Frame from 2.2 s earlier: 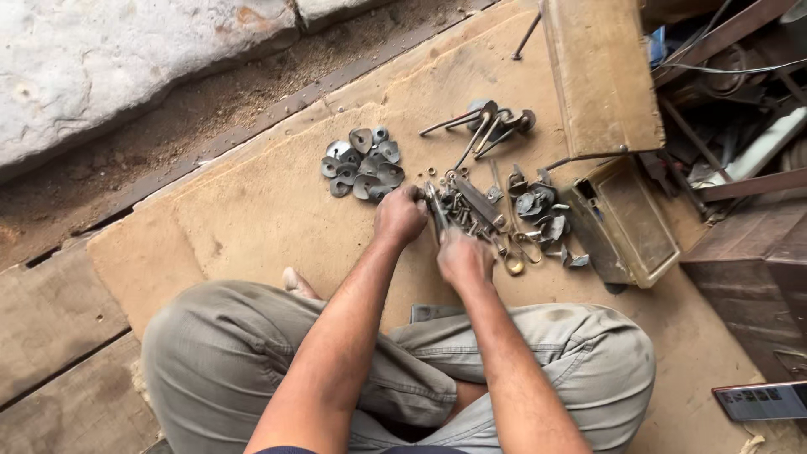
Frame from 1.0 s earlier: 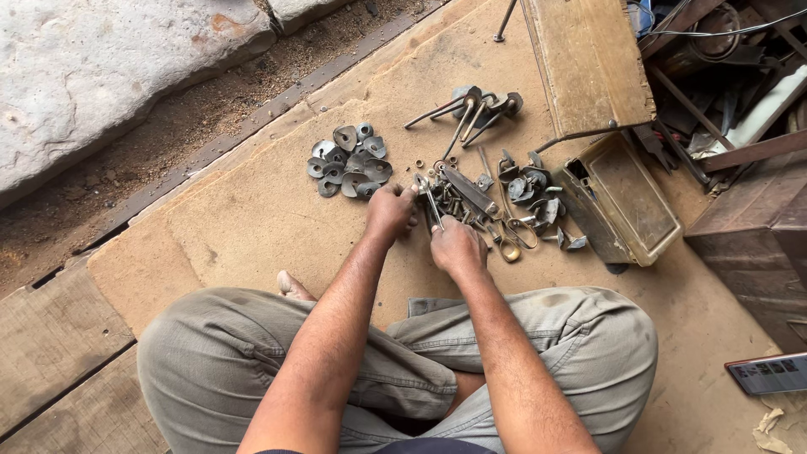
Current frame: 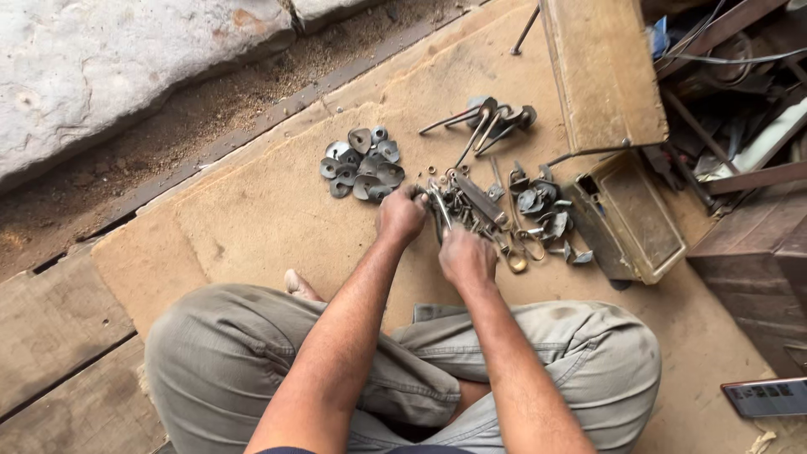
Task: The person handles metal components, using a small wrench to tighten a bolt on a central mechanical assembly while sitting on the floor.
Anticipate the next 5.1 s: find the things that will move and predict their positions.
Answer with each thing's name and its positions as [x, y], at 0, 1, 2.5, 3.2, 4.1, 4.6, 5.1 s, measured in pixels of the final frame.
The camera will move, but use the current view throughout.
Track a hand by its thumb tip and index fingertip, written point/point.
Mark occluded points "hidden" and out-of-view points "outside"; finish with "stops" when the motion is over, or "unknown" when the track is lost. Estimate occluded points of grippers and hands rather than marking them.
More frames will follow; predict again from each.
small metal wrench: [443, 209] [451, 186] [473, 210] [408, 213] [386, 224] [406, 236] [403, 228]
small metal assembly with bolt: [420, 195] [417, 197] [396, 195] [392, 180] [371, 186] [382, 234] [379, 216]
left hand: [425, 195]/[422, 192] [423, 200]/[419, 195] [389, 199]/[395, 167] [392, 188]/[389, 159] [365, 151]/[370, 192] [408, 206]/[389, 236] [378, 183]/[365, 216]
right hand: [444, 226]/[452, 236] [451, 213]/[457, 221] [461, 234]/[447, 233] [404, 232]/[391, 241] [388, 249]/[379, 254] [407, 248]/[407, 245] [414, 231]/[418, 223]

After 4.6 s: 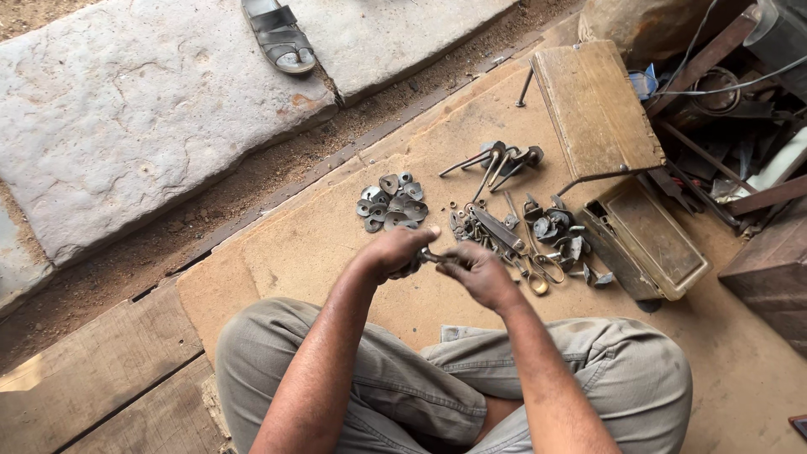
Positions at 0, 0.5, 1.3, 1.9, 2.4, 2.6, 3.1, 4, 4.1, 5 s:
small metal wrench: [438, 259] [433, 249] [426, 243] [450, 238] [414, 226] [398, 239] [438, 246] [407, 237] [409, 244] [432, 193]
small metal assembly with bolt: [416, 256] [416, 245] [419, 219] [428, 245] [424, 234] [412, 218] [417, 224] [418, 225] [415, 221] [429, 228]
left hand: [436, 231]/[422, 258] [413, 217]/[404, 247] [417, 186]/[419, 226] [442, 211]/[427, 253] [422, 206]/[423, 241] [402, 195]/[412, 225] [413, 195]/[417, 226] [410, 198]/[416, 229] [405, 195]/[413, 225] [424, 202]/[427, 234]
right hand: [439, 268]/[440, 268] [443, 251]/[445, 244] [433, 273]/[427, 263] [455, 247]/[455, 234] [411, 202]/[414, 182] [407, 248]/[406, 226] [443, 272]/[451, 255] [412, 243]/[414, 228] [417, 270]/[419, 247] [436, 152]/[431, 160]

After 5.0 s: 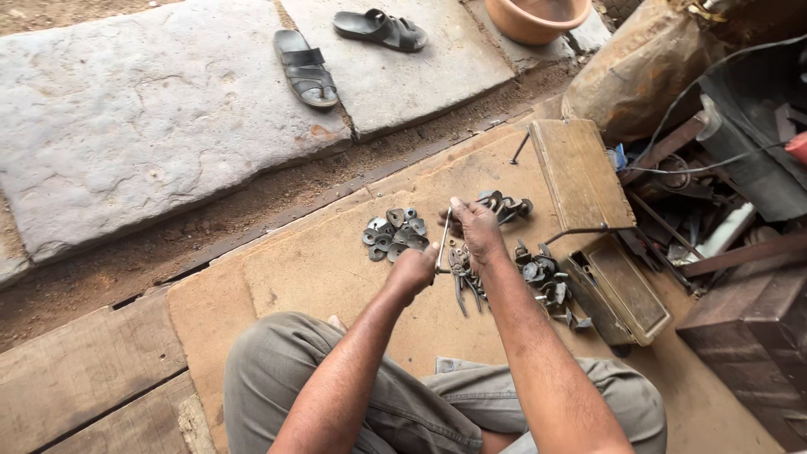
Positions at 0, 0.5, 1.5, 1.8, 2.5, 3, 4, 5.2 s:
small metal wrench: [444, 237] [421, 261] [437, 242] [431, 236] [425, 270] [434, 243] [431, 274] [429, 277]
small metal assembly with bolt: [436, 269] [413, 246] [431, 266] [428, 266] [418, 246] [428, 268] [421, 258] [414, 249]
left hand: [434, 245]/[433, 274] [407, 228]/[412, 257] [432, 242]/[425, 272] [428, 241]/[423, 271] [413, 221]/[415, 252] [428, 245]/[423, 275] [416, 233]/[418, 259] [403, 222]/[407, 254]
right hand: [453, 202]/[445, 209] [432, 288]/[428, 274] [445, 223]/[439, 225] [430, 205]/[435, 208] [429, 300]/[425, 290] [445, 228]/[437, 219] [432, 286]/[430, 284] [465, 293]/[447, 296]

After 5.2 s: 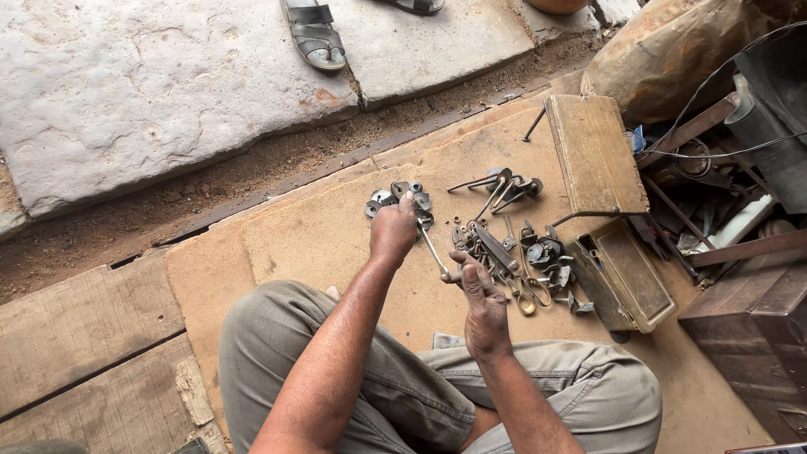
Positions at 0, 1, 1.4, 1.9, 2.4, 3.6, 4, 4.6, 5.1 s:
small metal wrench: [434, 251] [436, 244] [446, 210] [432, 246] [425, 250] [447, 253] [442, 246] [433, 239] [429, 259]
small metal assembly with bolt: [419, 222] [430, 236] [437, 245] [418, 222] [419, 225] [424, 222] [427, 227] [425, 222] [425, 248]
left hand: [409, 193]/[412, 226] [431, 206]/[425, 237] [436, 218]/[426, 244] [407, 196]/[409, 229] [414, 197]/[414, 228] [421, 197]/[417, 233] [420, 194]/[418, 221] [421, 194]/[419, 225] [431, 215]/[427, 241]
right hand: [470, 270]/[451, 272] [442, 237]/[439, 240] [462, 169]/[456, 174] [459, 263]/[447, 267] [426, 270]/[427, 270] [448, 265]/[445, 255] [445, 255]/[445, 244] [438, 255]/[441, 246] [420, 274]/[421, 267]

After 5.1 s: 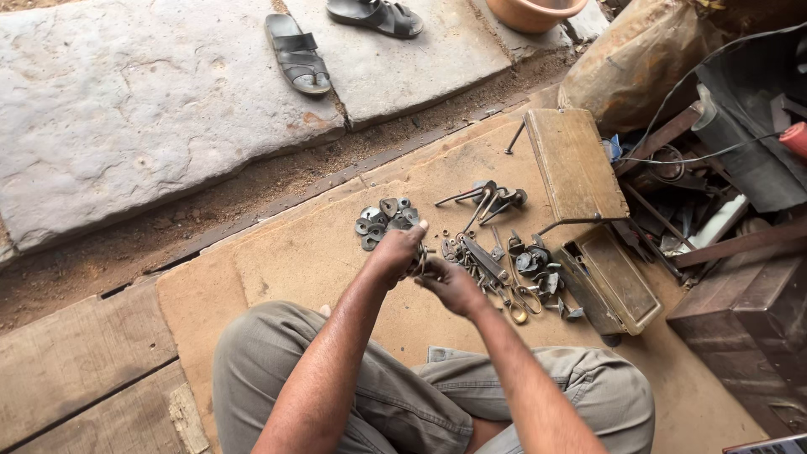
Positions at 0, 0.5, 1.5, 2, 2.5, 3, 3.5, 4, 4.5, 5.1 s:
small metal wrench: [422, 265] [433, 234] [451, 246] [430, 261] [439, 256] [434, 238] [417, 265] [426, 262] [430, 253] [448, 226]
small metal assembly with bolt: [417, 255] [423, 255] [439, 259] [424, 236] [425, 255] [419, 244] [412, 237] [416, 245] [415, 242] [421, 235]
left hand: [422, 222]/[420, 248] [424, 230]/[414, 256] [450, 231]/[436, 264] [426, 206]/[419, 231] [436, 223]/[425, 256] [413, 217]/[405, 242] [402, 211]/[404, 242] [421, 220]/[420, 243] [417, 214]/[421, 243] [421, 207]/[423, 244]
right hand: [414, 280]/[415, 274] [441, 214]/[436, 210] [455, 222]/[453, 225] [425, 281]/[417, 293] [433, 269]/[439, 272] [456, 226]/[451, 227] [414, 287]/[416, 276] [421, 282]/[419, 277] [438, 267]/[437, 265] [436, 236]/[438, 244]

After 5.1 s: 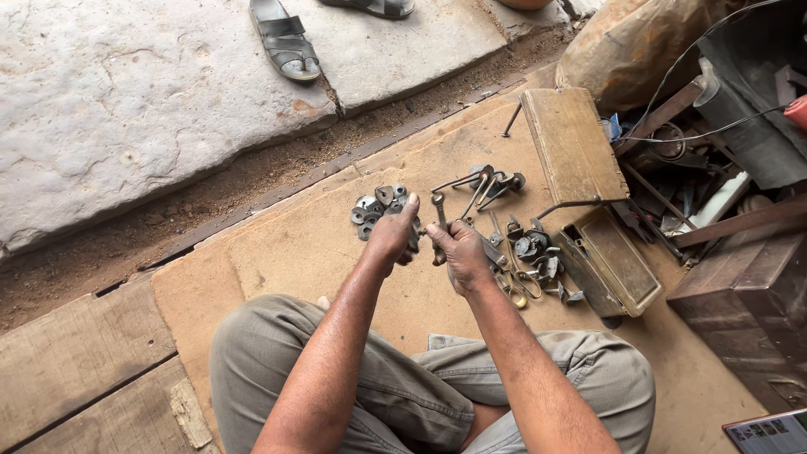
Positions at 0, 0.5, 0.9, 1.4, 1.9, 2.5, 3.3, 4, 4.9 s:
small metal wrench: [440, 217] [458, 209] [447, 228] [440, 223] [439, 223] [439, 226] [428, 231] [427, 241] [447, 234]
small metal assembly with bolt: [414, 227] [423, 222] [409, 209] [413, 207] [414, 208] [416, 211] [416, 213] [420, 221] [426, 236]
left hand: [413, 199]/[416, 236] [430, 218]/[429, 214] [420, 207]/[410, 200] [419, 204]/[421, 203] [422, 206]/[420, 204] [425, 208]/[423, 206] [412, 201]/[416, 213] [419, 205]/[421, 215] [430, 225]/[430, 240]
right hand: [428, 227]/[431, 235] [449, 218]/[446, 226] [449, 240]/[449, 237] [445, 233]/[447, 232] [444, 234]/[447, 232] [443, 234]/[446, 231] [429, 244]/[438, 238] [426, 256]/[416, 261] [449, 241]/[449, 240]

